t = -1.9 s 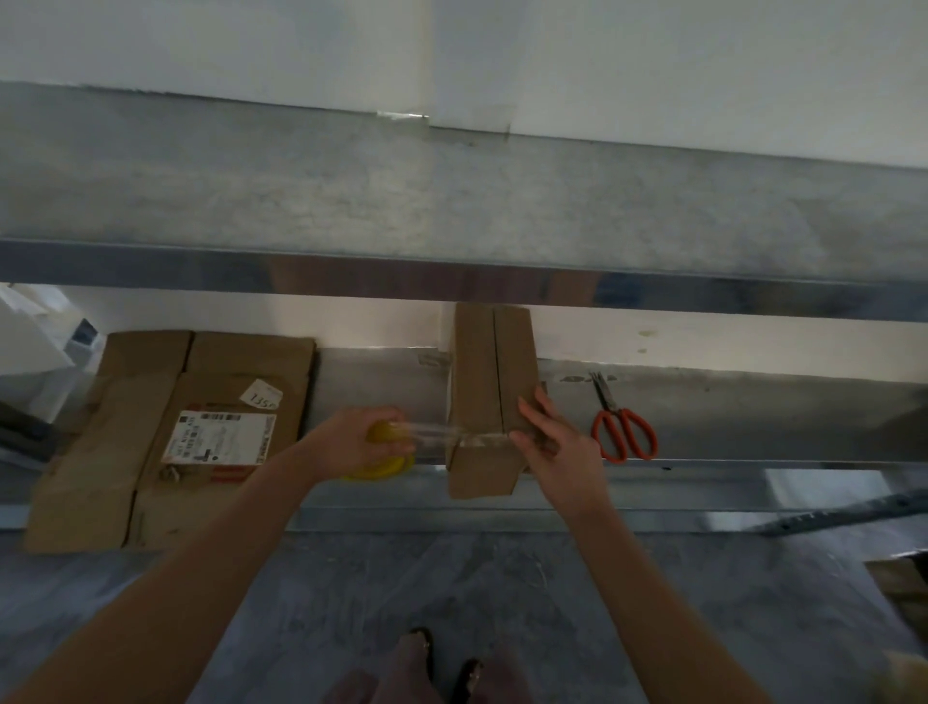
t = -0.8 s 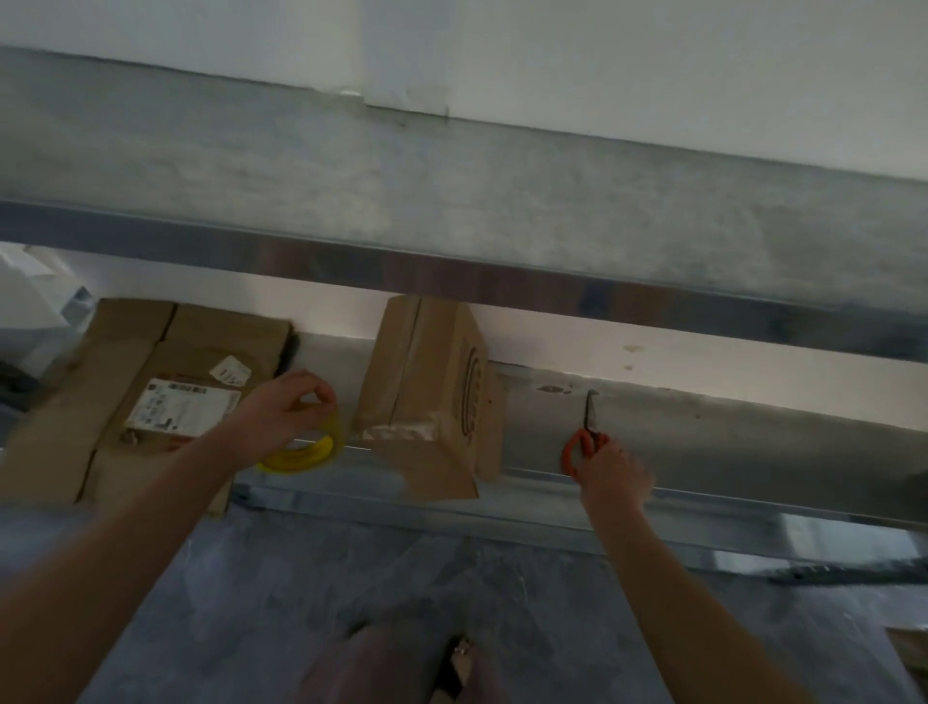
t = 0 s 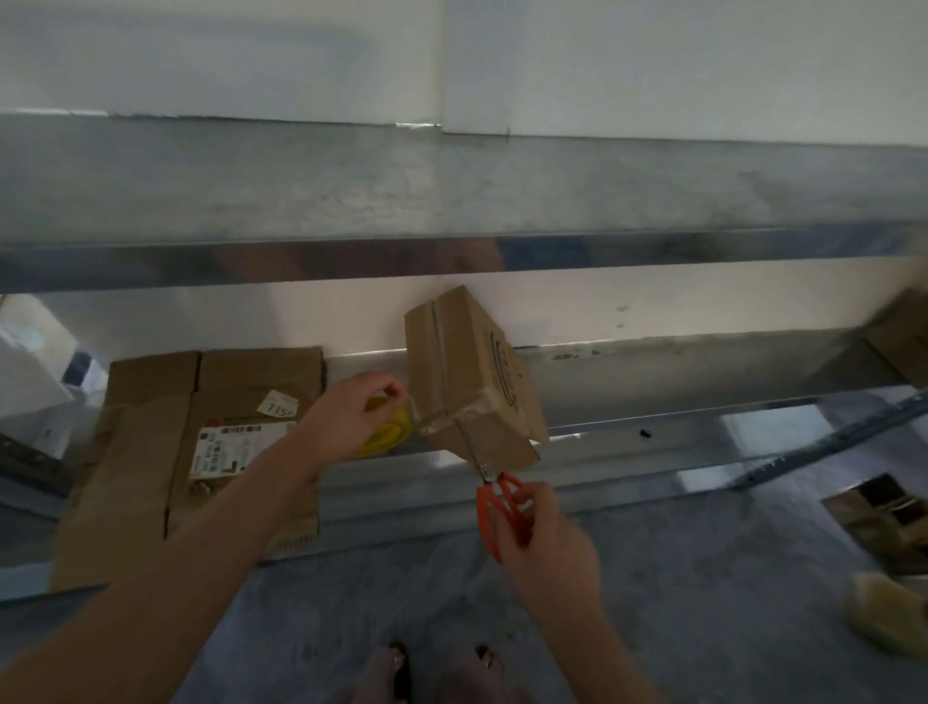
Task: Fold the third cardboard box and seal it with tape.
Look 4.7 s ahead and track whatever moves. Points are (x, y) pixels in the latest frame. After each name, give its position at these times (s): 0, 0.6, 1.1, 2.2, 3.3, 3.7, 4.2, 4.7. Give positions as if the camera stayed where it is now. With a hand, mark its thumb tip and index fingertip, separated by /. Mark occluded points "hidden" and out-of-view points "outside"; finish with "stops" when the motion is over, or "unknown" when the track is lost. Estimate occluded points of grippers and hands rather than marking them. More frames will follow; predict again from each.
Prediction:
small brown cardboard box: (467, 377) (497, 382) (483, 379) (483, 379) (470, 374) (482, 370) (496, 366) (487, 366)
yellow roll of clear tape: (377, 425) (389, 454) (385, 445) (370, 449) (358, 437) (361, 451) stops
red-handled scissors: (497, 496) (550, 453) (535, 468) (442, 482) (452, 476) (465, 468) (483, 464) (479, 459)
left hand: (401, 400)/(410, 403) (413, 414)/(416, 420) (409, 407)/(414, 413) (398, 408)/(402, 412) (384, 412)/(384, 415) stops
right hand: (492, 508)/(513, 494) (552, 455)/(560, 442) (527, 479)/(546, 468) (433, 475)/(445, 498) (445, 464)/(462, 486) (453, 457)/(470, 478) (471, 453)/(485, 467) (467, 458)/(488, 444)

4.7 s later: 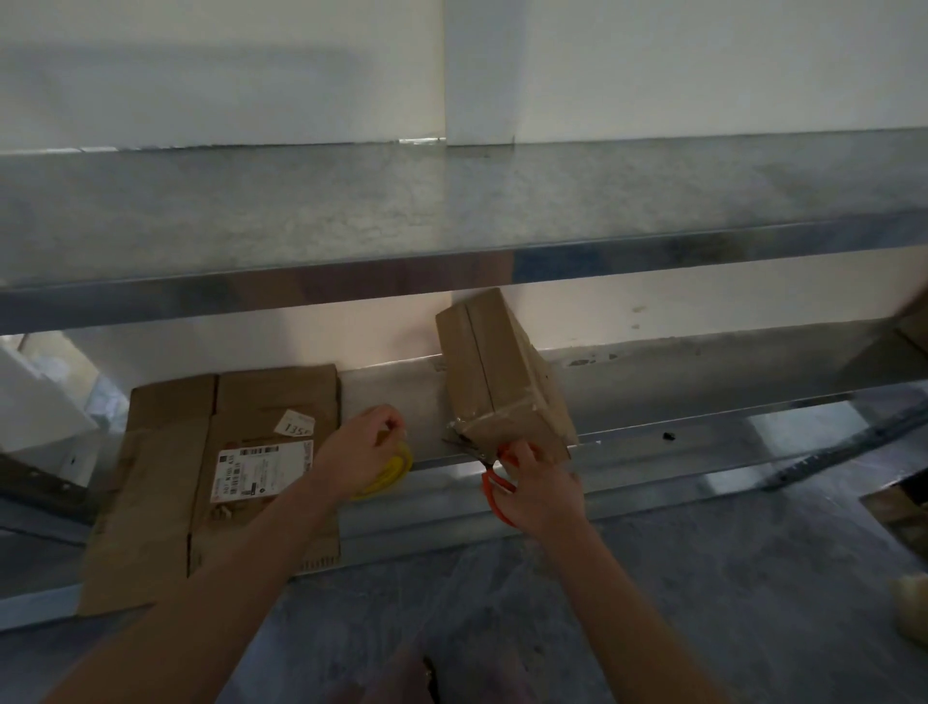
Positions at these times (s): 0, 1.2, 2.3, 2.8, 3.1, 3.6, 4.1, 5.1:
yellow roll of clear tape: (374, 464) (410, 452) (383, 447) (361, 434) (349, 425) (378, 404) (373, 406) (371, 420)
red-handled scissors: (496, 473) (628, 471) (597, 401) (623, 402) stops
left hand: (401, 428)/(402, 433) (429, 413)/(434, 418) (399, 418)/(406, 419) (370, 418)/(373, 417) (371, 421)/(373, 413) (384, 452)/(396, 420) (374, 431)/(400, 400) (428, 446)/(425, 406)
right hand: (483, 473)/(505, 457) (622, 478)/(629, 446) (612, 393)/(619, 372) (380, 435)/(386, 402) (393, 424)/(395, 429) (422, 436)/(425, 443) (414, 458)/(417, 466) (465, 443)/(468, 398)

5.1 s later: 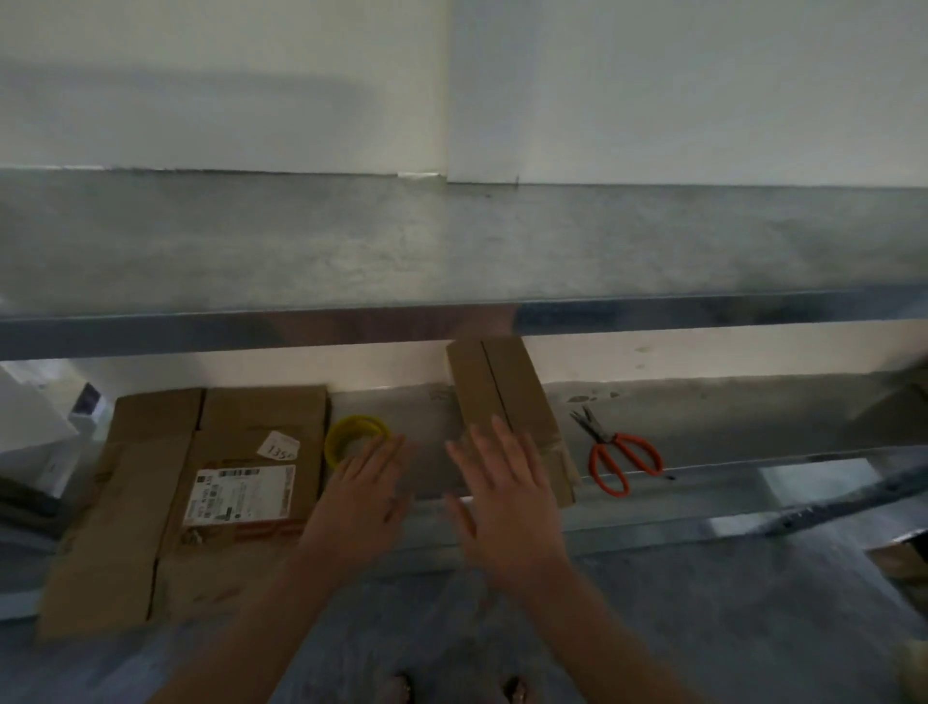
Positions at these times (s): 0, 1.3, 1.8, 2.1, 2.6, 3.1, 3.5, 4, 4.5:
small brown cardboard box: (508, 406) (542, 422) (540, 419) (539, 421) (540, 433) (532, 429) (547, 432) (518, 443) (539, 437)
left hand: (411, 488)/(412, 443) (531, 464)/(526, 426) (548, 453)/(521, 429) (513, 475)/(526, 432) (530, 454)/(496, 391) (483, 451)/(466, 393) (521, 501)/(458, 410) (525, 522)/(495, 458) (539, 503)/(509, 448)
right hand: (449, 491)/(456, 441) (577, 459)/(583, 429) (562, 457)/(572, 431) (588, 460)/(576, 431) (585, 453)/(625, 426) (591, 472)/(617, 438) (584, 435)/(625, 399) (537, 460)/(549, 421) (545, 490)/(567, 418)

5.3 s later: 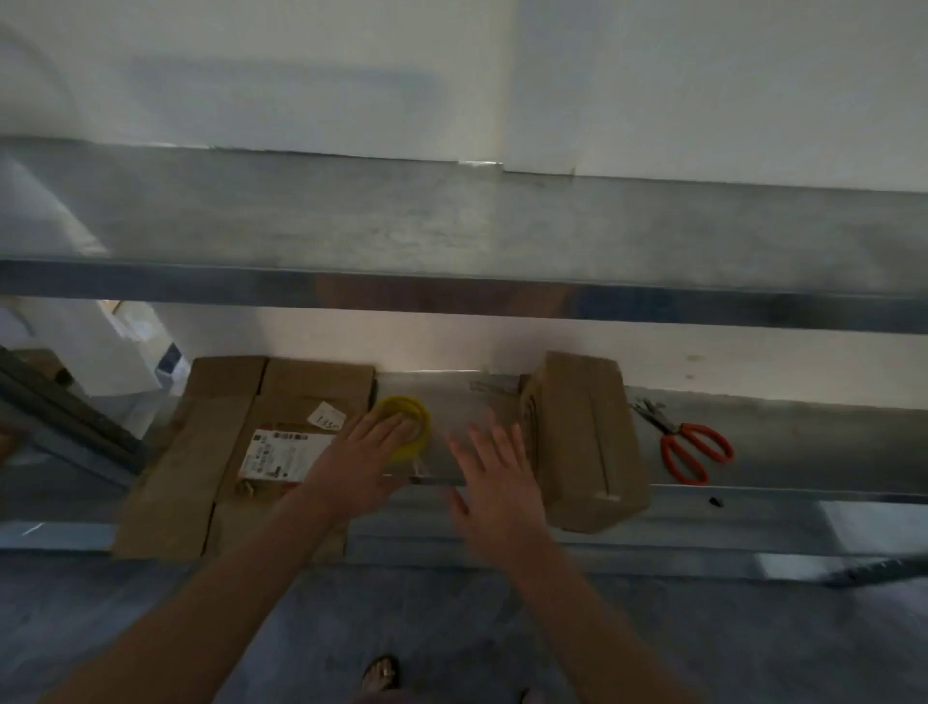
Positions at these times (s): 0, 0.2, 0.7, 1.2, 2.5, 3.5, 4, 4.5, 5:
small brown cardboard box: (583, 440) (583, 440) (583, 440) (583, 440) (583, 440) (583, 440) (559, 436) (562, 436) (567, 440)
yellow roll of clear tape: (399, 427) (399, 427) (393, 431) (415, 483) (498, 479) (509, 481) (458, 502) (449, 502) (463, 505)
left hand: (410, 473)/(411, 416) (391, 464)/(401, 419) (376, 455)/(405, 435) (414, 495)/(428, 469) (532, 497)/(525, 460) (532, 498)/(536, 450) (502, 497)/(497, 473) (482, 482)/(484, 484) (491, 476)/(497, 479)
right hand: (443, 480)/(450, 427) (414, 478)/(442, 448) (438, 470)/(435, 471) (482, 509)/(487, 501) (679, 497)/(681, 501) (645, 493)/(641, 455) (564, 490)/(571, 447) (564, 496)/(574, 454) (657, 482)/(651, 443)

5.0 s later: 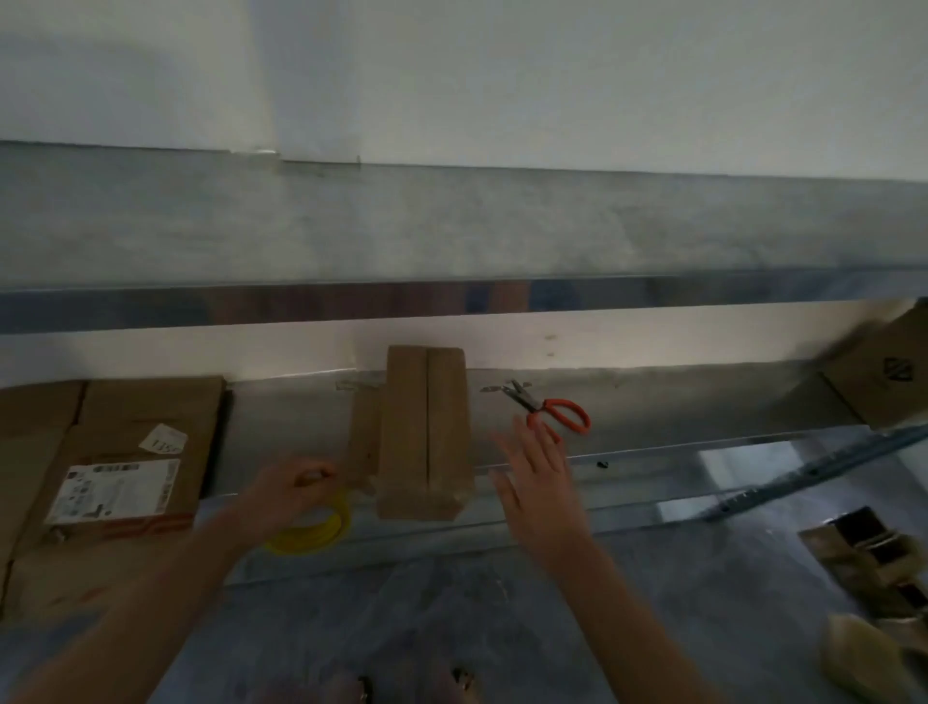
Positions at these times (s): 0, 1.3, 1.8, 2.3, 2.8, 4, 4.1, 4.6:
yellow roll of clear tape: (306, 518) (302, 526) (284, 525) (283, 523) (288, 516) (234, 451) (246, 450) (257, 446)
red-handled scissors: (544, 412) (476, 597) (368, 594) (370, 572) (367, 561) (387, 540) (391, 537) (406, 535)
left hand: (337, 483)/(343, 485) (349, 476)/(348, 483) (338, 476)/(338, 484) (338, 474)/(338, 480) (336, 479)/(340, 483) (265, 445)/(265, 448) (265, 446)/(267, 448) (283, 479)/(302, 475)
right hand: (496, 465)/(497, 426) (465, 634)/(481, 594) (349, 597)/(362, 604) (365, 569)/(358, 592) (383, 592)/(365, 586) (385, 545)/(400, 542) (393, 543)/(405, 538) (409, 545)/(418, 525)

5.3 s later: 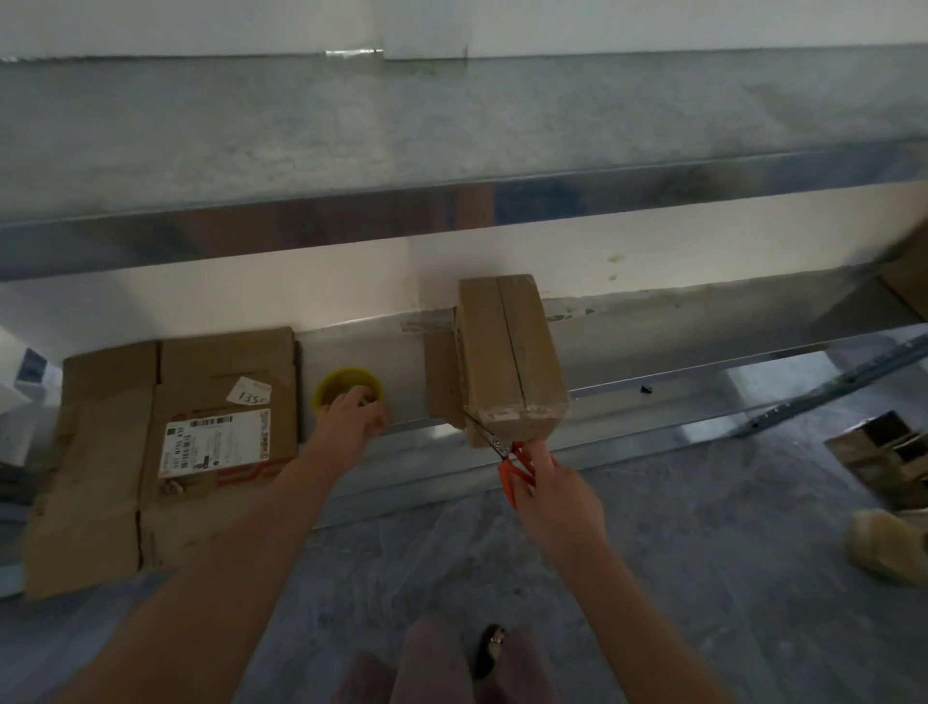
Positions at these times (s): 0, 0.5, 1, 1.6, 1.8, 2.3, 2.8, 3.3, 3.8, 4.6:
red-handled scissors: (509, 462) (510, 460) (507, 458) (501, 461) (502, 461) (510, 468) (601, 523) (595, 373) (629, 372) (629, 372)
left hand: (372, 433)/(382, 427) (381, 434)/(379, 409) (373, 445)/(385, 442) (348, 469)/(370, 463) (380, 430)/(382, 418) (494, 438)/(489, 369) (507, 433)/(497, 368) (518, 428)/(493, 369) (503, 425)/(460, 374) (477, 432)/(510, 367)
right hand: (511, 467)/(519, 452) (507, 463)/(517, 455) (507, 461)/(516, 452) (500, 464)/(512, 457) (500, 464)/(512, 462) (498, 464)/(514, 449) (584, 524)/(596, 502) (590, 381)/(601, 366) (564, 436)/(562, 378) (583, 420)/(556, 371)

